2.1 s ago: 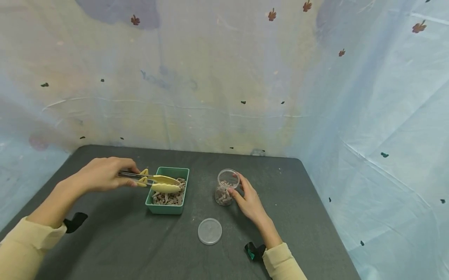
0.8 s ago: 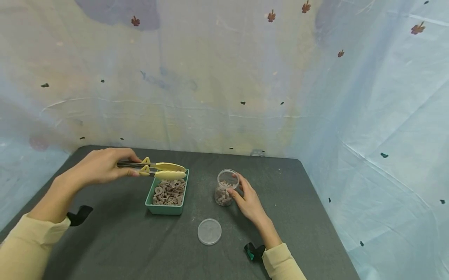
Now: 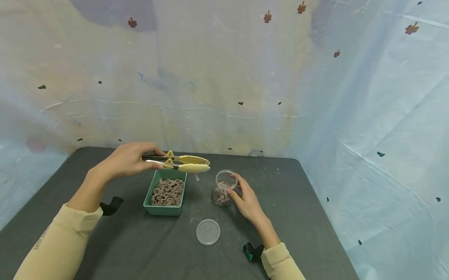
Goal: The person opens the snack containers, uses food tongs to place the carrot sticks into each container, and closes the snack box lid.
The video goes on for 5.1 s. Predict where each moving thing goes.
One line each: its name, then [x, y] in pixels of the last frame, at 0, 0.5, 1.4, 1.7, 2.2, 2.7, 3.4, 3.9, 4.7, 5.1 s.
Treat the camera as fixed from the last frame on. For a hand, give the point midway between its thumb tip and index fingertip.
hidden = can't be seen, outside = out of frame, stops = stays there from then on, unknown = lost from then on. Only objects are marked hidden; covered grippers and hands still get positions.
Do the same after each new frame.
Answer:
yellow-tipped metal tongs: [169, 161] [187, 161] [200, 168] [199, 168] [187, 166] [159, 170] [142, 181] [149, 183] stops
bunch of brownish snack sticks: [197, 166] [215, 167] [225, 175] hidden hidden hidden hidden hidden hidden hidden
left hand: [160, 164] [178, 163] [192, 171] [192, 170] [179, 170] [151, 174] [136, 184] [143, 186] stops

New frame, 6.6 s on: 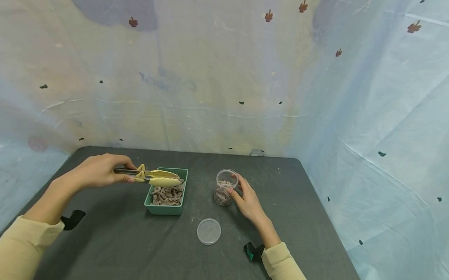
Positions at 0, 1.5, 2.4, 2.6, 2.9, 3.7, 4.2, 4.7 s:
yellow-tipped metal tongs: [140, 174] [155, 165] [185, 160] [191, 161] [197, 165] [199, 168] [182, 166] [149, 169]
bunch of brownish snack sticks: [173, 179] [187, 170] [215, 165] [221, 166] [226, 171] [227, 181] hidden hidden
left hand: [132, 178] [147, 168] [177, 162] [183, 164] [189, 166] [191, 170] [174, 169] [141, 173]

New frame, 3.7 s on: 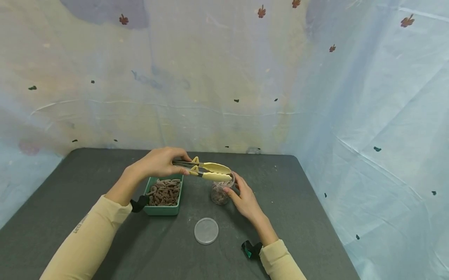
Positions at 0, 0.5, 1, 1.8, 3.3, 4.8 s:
yellow-tipped metal tongs: [195, 167] [177, 166] [144, 169] [143, 182] [145, 185] [136, 180]
bunch of brownish snack sticks: hidden hidden hidden hidden [167, 193] [168, 183]
left hand: [187, 169] [169, 169] [135, 173] [137, 184] [139, 189] [129, 183]

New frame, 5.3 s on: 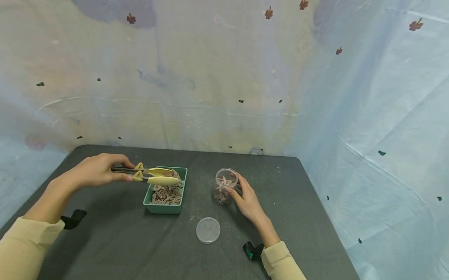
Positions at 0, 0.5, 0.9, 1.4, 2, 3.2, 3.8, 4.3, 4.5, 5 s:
yellow-tipped metal tongs: [138, 173] [139, 170] [139, 170] [144, 167] [159, 163] [194, 160] [198, 165] [197, 167] [197, 167] [184, 157]
bunch of brownish snack sticks: [173, 175] [174, 173] [174, 172] [179, 169] [194, 165] [228, 165] [230, 171] [229, 181] hidden hidden
left hand: [131, 176] [132, 174] [131, 173] [136, 170] [151, 165] [185, 162] [190, 167] [190, 169] [189, 169] [177, 161]

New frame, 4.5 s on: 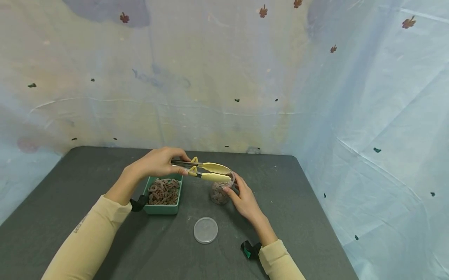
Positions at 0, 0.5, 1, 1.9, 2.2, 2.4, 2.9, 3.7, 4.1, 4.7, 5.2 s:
yellow-tipped metal tongs: [194, 167] [180, 157] [155, 155] [118, 163] [115, 171] [114, 175] [114, 180] stops
left hand: [186, 169] [173, 161] [148, 158] [109, 167] [106, 174] [106, 178] [104, 185] [103, 184] [117, 163] [167, 161] [201, 189]

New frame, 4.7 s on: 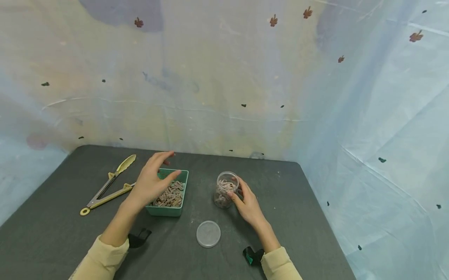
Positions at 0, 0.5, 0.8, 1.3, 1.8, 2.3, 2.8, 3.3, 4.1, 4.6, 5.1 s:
round clear plastic lid: [208, 233] [208, 233] [208, 233] [208, 234] [208, 234] [208, 210] [211, 183] [223, 174] [227, 180] stops
left hand: [173, 163] [206, 192] [212, 220] [208, 240] [208, 240] [209, 215] [213, 185] [223, 176] [228, 181] stops

